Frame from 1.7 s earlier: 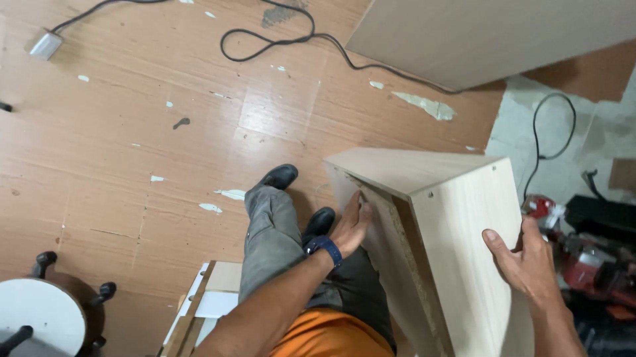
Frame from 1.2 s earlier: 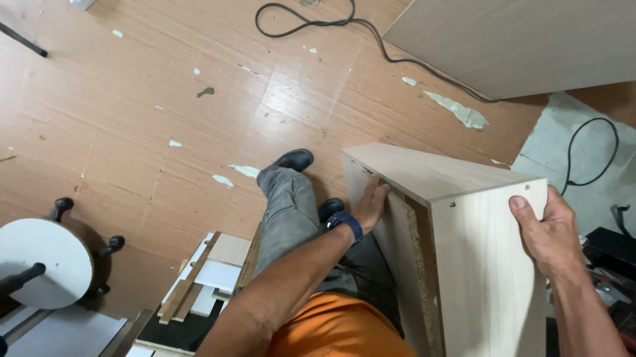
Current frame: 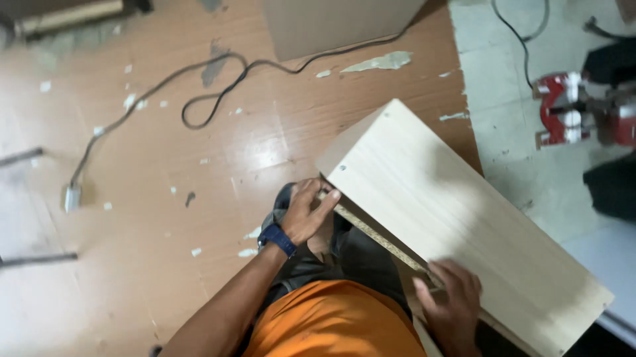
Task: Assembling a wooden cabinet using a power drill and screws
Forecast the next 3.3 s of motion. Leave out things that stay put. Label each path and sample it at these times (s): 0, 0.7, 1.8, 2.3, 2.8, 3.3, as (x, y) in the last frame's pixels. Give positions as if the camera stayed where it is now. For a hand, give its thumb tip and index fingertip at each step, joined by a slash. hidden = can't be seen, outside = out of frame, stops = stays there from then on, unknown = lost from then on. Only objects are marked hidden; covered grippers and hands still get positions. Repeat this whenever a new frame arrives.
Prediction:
light wood-veneer particleboard panel: (383, 253) (417, 280) (372, 280) (340, 298) outside outside
left hand: (340, 194)/(334, 193) (329, 196)/(318, 213) (307, 219)/(294, 219) (273, 238)/(255, 248) (285, 326)/(292, 290) (281, 245)/(285, 256)
right hand: (413, 280)/(424, 267) (442, 311)/(459, 312) (454, 317)/(461, 316) outside outside outside

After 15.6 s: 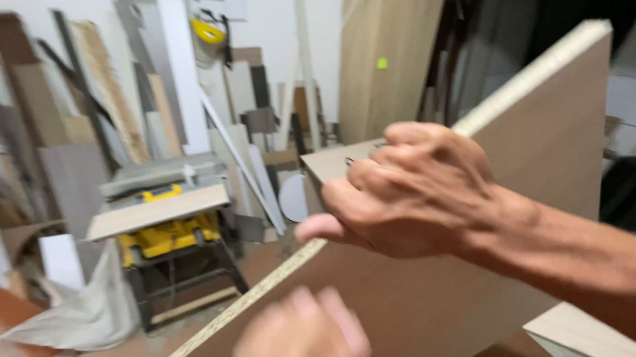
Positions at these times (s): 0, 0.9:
light wood-veneer particleboard panel: (467, 253) (480, 227)
left hand: (329, 286)/(312, 321) outside/(579, 168)
right hand: (302, 246)/(385, 219) outside/(628, 338)

